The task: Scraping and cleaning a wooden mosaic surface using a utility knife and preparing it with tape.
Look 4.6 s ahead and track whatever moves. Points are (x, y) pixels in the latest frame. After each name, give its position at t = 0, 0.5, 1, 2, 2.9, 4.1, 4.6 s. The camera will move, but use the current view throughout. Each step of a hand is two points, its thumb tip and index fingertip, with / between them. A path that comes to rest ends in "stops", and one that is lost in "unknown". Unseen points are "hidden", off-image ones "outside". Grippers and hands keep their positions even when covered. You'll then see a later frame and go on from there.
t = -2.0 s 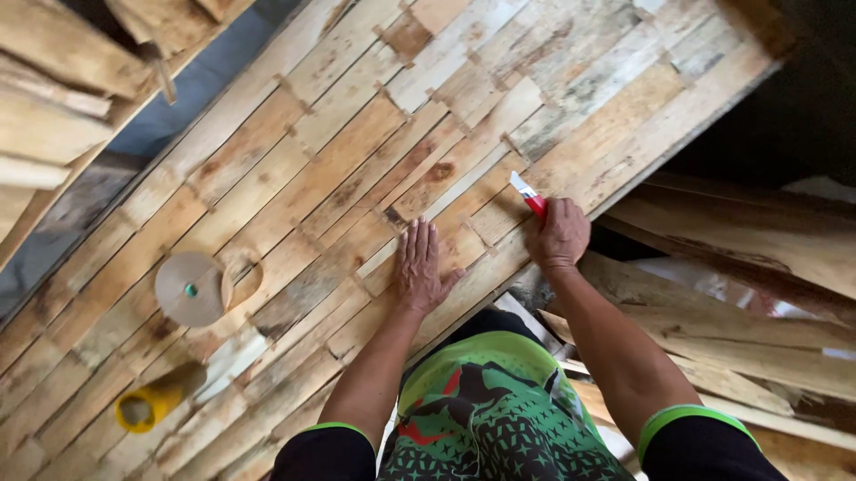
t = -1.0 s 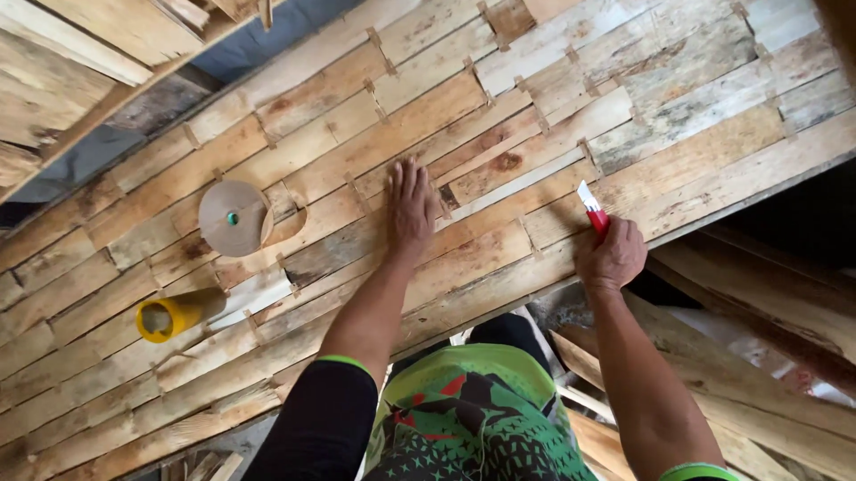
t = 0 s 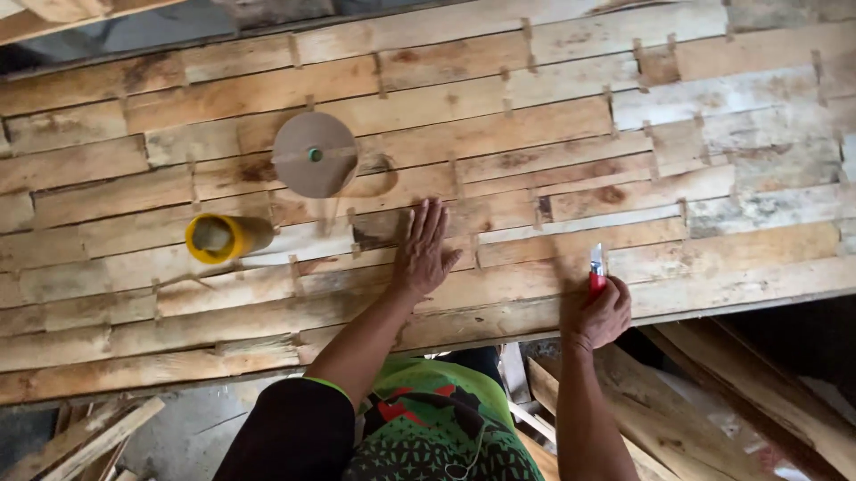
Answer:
red utility knife: (597, 273) (589, 276) (576, 298) (350, 285) (276, 265) (304, 243) (235, 215)
brown paper tape roll: (314, 155) (314, 155) (314, 155) (314, 155) (314, 155) (314, 155) (272, 180)
cut strip of brown tape: hidden hidden hidden (360, 235) (352, 272) (301, 308) (204, 352)
left hand: (463, 250)/(442, 206) (406, 259)/(393, 230) (351, 226)/(349, 220) (350, 232)/(337, 232) (343, 247)/(334, 226) (290, 304)/(284, 297) (183, 353)/(178, 350)
right hand: (591, 284)/(601, 281) (593, 283)/(605, 282) (584, 300)/(597, 301) (395, 288)/(401, 270) (346, 248)/(337, 244) (357, 235)/(357, 226) (303, 222)/(290, 181)

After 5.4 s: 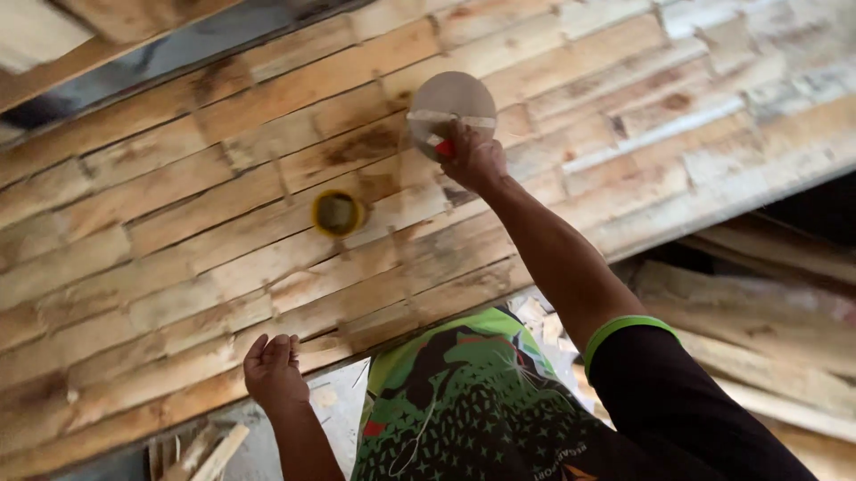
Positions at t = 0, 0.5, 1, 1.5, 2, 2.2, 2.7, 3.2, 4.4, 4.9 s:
red utility knife: (444, 147) (589, 166) (599, 187) (500, 230) (539, 216) stops
brown paper tape roll: (452, 115) (620, 173) (636, 190) (645, 181) stops
cut strip of brown tape: (305, 347) (312, 335) (319, 329) (381, 317) (398, 269) (390, 280) (384, 244) (360, 217) (397, 221) (330, 194)
left hand: (283, 340)/(265, 338) (301, 316)/(285, 310) (314, 305)/(299, 295) (361, 290)/(352, 281) (389, 267)/(380, 248) (382, 259)/(374, 241) (362, 229)/(333, 204) (305, 191)/(267, 183) (363, 191)/(323, 204) (346, 202)/(330, 195)
right hand: (440, 154)/(453, 128) (567, 189)/(594, 182) (569, 208)/(609, 192) (490, 232)/(504, 222) (408, 264)/(398, 273) (408, 268)/(396, 280) (403, 254)/(404, 257) (405, 231)/(410, 237) (400, 246)/(414, 247) (358, 207)/(369, 211)

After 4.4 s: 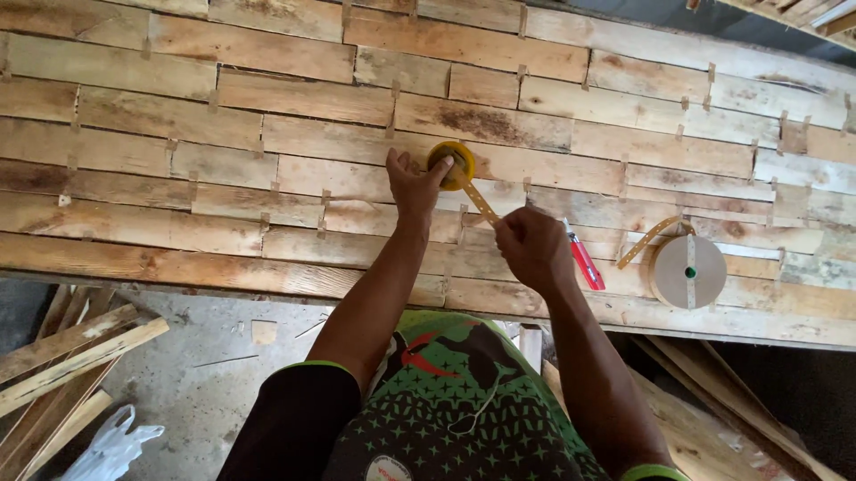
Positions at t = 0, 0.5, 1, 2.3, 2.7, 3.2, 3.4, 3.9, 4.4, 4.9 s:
yellow cup with sponge: (451, 166) (451, 166) (451, 166) (451, 166) (451, 166) (451, 166) (451, 166) (451, 166) (444, 167) (532, 166)
cut strip of brown tape: (477, 200) (451, 146) (439, 148) (458, 159) (435, 156) (412, 151) (384, 143) (286, 127) (152, 189) (322, 215)
left hand: (447, 159)/(393, 150) (428, 160)/(404, 145) (454, 161)/(417, 151) (435, 146)/(431, 143) (430, 148)/(417, 141) (399, 145)/(368, 132) (346, 130)/(312, 118) (182, 118)/(129, 111) (192, 200)/(154, 191) (307, 215)/(298, 209)
right hand: (497, 223)/(502, 231) (472, 171)/(472, 179) (461, 184)/(470, 192) (489, 164)/(488, 168) (445, 195)/(452, 148) (443, 190)/(446, 151) (444, 189)/(447, 150) (441, 192)/(447, 152) (416, 183)/(453, 132) (493, 172)/(535, 143)

